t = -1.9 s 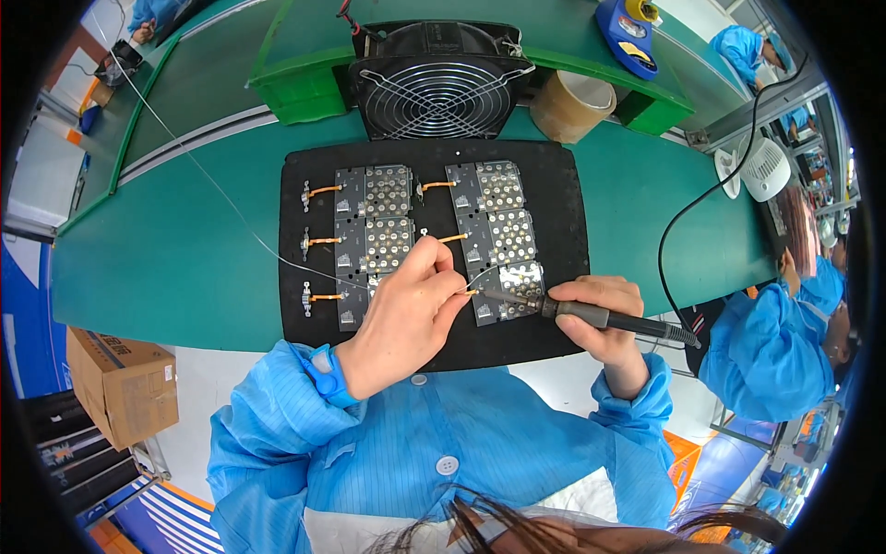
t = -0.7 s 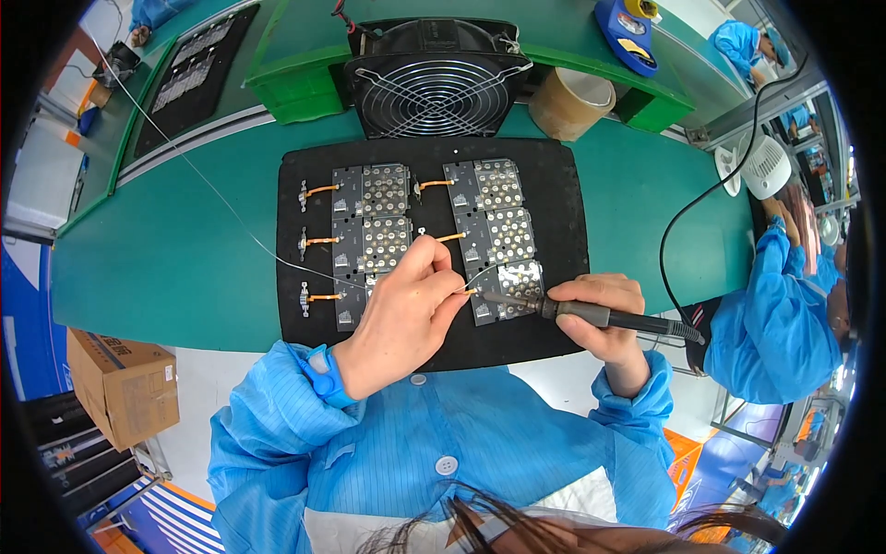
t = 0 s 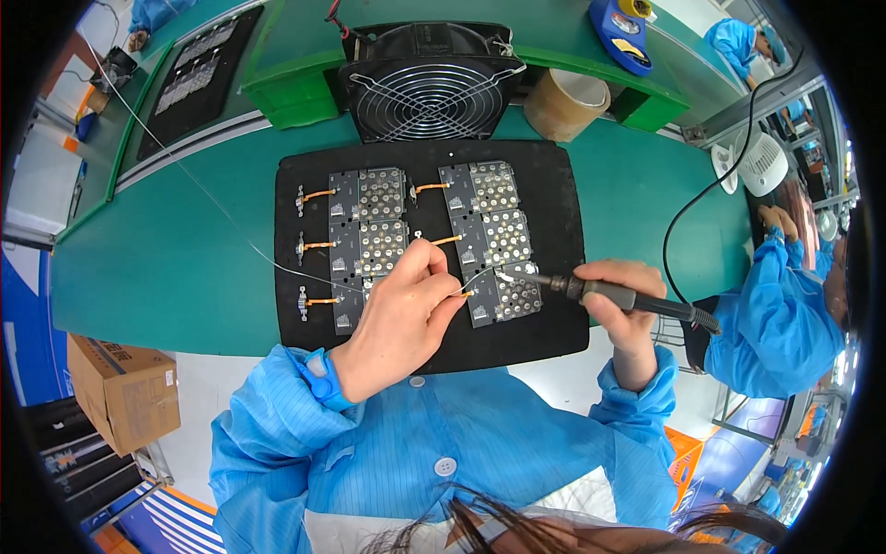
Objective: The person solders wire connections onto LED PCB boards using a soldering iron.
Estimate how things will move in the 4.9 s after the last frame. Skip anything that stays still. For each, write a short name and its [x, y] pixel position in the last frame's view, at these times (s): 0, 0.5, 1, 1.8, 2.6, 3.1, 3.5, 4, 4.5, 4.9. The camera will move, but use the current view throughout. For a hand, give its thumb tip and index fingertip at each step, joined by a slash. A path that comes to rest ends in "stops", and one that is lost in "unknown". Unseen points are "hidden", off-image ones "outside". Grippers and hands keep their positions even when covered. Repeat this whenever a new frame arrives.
soldering iron: [604, 292] [652, 200] [621, 193] [607, 297] [611, 288] [608, 254] stops
thin solder wire: [271, 262] [258, 272] [185, 336] [204, 361] hidden hidden [142, 137] [209, 102] [213, 87] [151, 114]
black tray with six LED boards: [429, 255] [429, 255] [429, 255] [371, 276] [136, 244] [131, 78] [179, 55] [244, 19] [245, 30] [245, 30]
left hand: [457, 304]/[451, 299] [439, 313]/[437, 305] [281, 325]/[271, 309] [210, 354]/[233, 308] [110, 348]/[114, 316] [104, 130]/[112, 116] [154, 103]/[160, 94] [228, 63]/[236, 56] [239, 63]/[272, 77] [189, 130]/[205, 131]
right hand: [583, 303]/[580, 274] [638, 198]/[639, 170] [601, 191]/[603, 169] [558, 308]/[589, 267] [577, 292]/[595, 257] [587, 244]/[597, 211] [586, 250]/[595, 218] [588, 248]/[598, 215] [585, 249]/[596, 217] [577, 264]/[587, 226]

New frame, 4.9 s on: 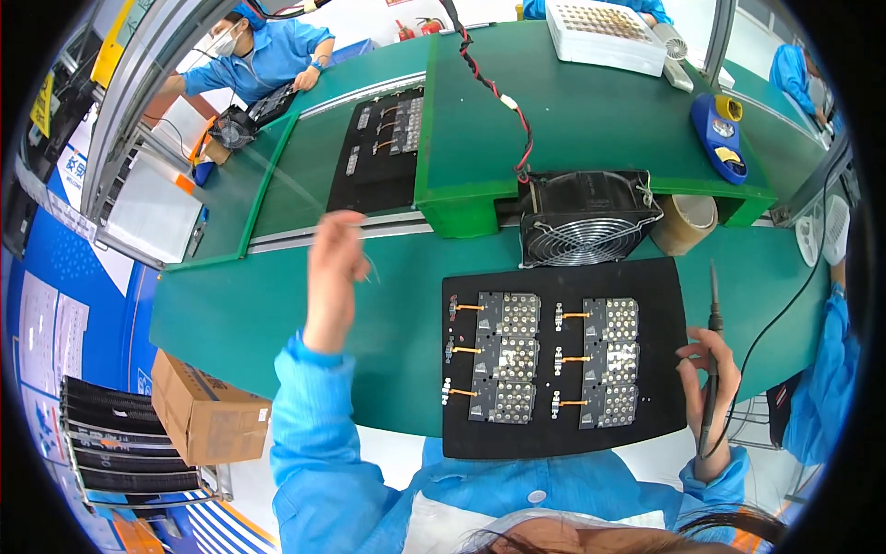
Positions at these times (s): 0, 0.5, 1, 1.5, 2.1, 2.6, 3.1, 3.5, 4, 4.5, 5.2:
soldering iron: [713, 357] [607, 399] [598, 381] [570, 333] [566, 333] [562, 336] [563, 333] stops
thin solder wire: [313, 205] [441, 254] [312, 320] [287, 322] [297, 320] [305, 314] [324, 305] [343, 296] stops
left hand: [356, 229]/[370, 230] [570, 445]/[568, 457] [451, 371]/[463, 360] [426, 326]/[429, 320] [442, 326]/[444, 320] [448, 323]/[451, 315] [463, 310]/[463, 298] [473, 313]/[472, 304] stops
right hand: [685, 366]/[695, 334] [585, 427]/[577, 396] [577, 399]/[557, 372] [540, 340]/[537, 306] stops

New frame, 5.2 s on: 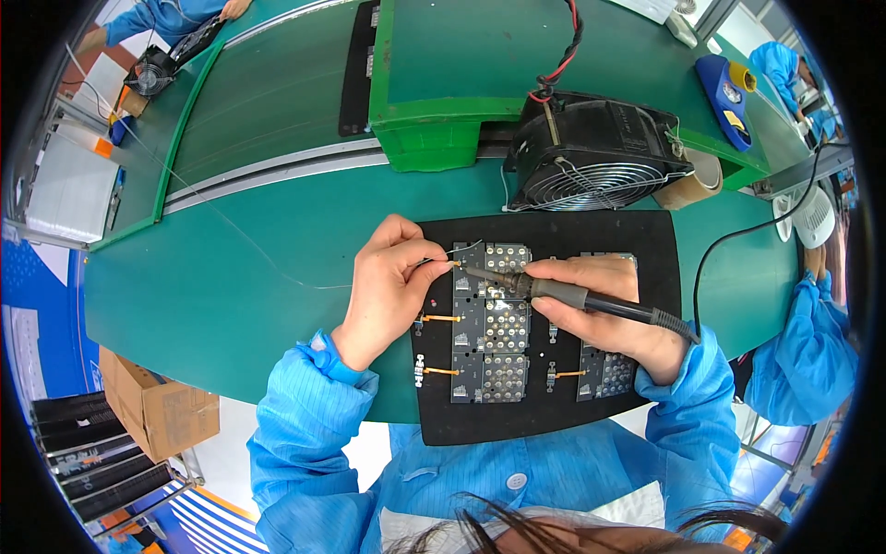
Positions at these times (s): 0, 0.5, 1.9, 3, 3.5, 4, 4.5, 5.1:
soldering iron: [574, 295] [671, 321] [563, 356] stops
thin solder wire: [273, 265] [299, 336] [243, 335] [279, 311] [281, 305] [282, 305] [283, 305] hidden
left hand: [445, 268]/[444, 258] [381, 280]/[383, 278] [398, 340]/[401, 334] [431, 315]/[434, 303] [442, 315]/[440, 304] unknown
right hand: [537, 308]/[533, 269] [652, 337]/[653, 295] [533, 364]/[526, 326] stops

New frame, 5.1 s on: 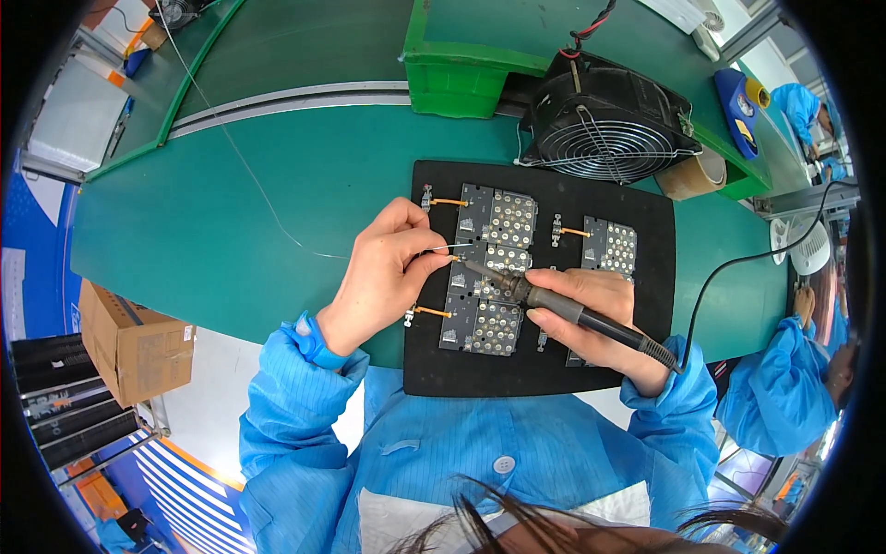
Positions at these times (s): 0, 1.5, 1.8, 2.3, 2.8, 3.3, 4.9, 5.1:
soldering iron: [561, 306] [565, 304] [600, 310] [745, 289] [716, 282] [559, 312] stops
thin solder wire: hidden [282, 227] [299, 222] [386, 268] [248, 242] [283, 204] [303, 201] [309, 197]
right hand: [533, 316]/[533, 275] [535, 314]/[537, 274] [570, 314]/[572, 280] [736, 279]/[745, 256] [696, 262]/[714, 235] [530, 316]/[533, 278] stops

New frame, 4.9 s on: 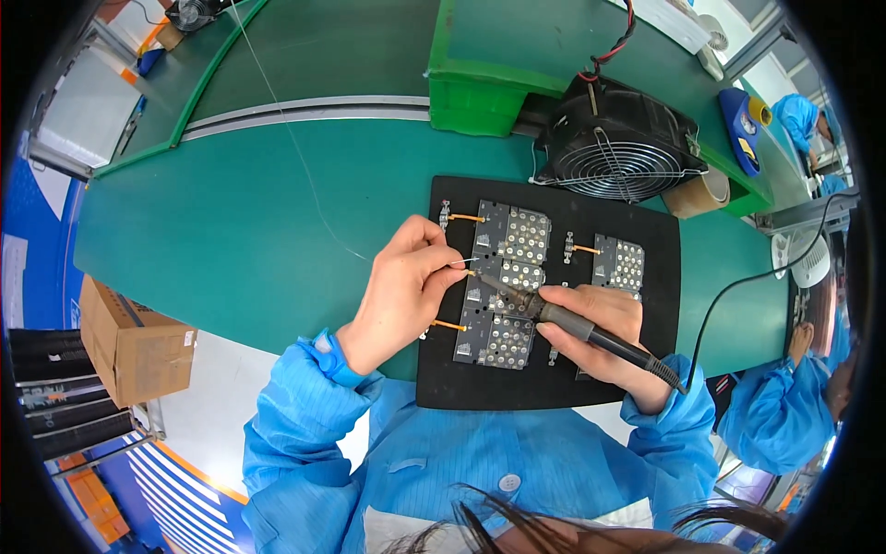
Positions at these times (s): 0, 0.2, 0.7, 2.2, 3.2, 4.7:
soldering iron: [570, 323] [570, 322] [586, 324] [708, 329] [800, 205] hidden
thin solder wire: [320, 211] [326, 206] [326, 203] hidden [314, 267] [175, 198]
left hand: [457, 271]/[459, 264] [458, 271]/[460, 264] [455, 273]/[458, 264] [438, 260]/[437, 252] [306, 274]/[308, 272] [233, 293]/[236, 284]
right hand: [544, 329]/[546, 292] [543, 330]/[546, 292] [549, 329]/[555, 292] [690, 324]/[699, 295] [792, 177]/[790, 173] unknown

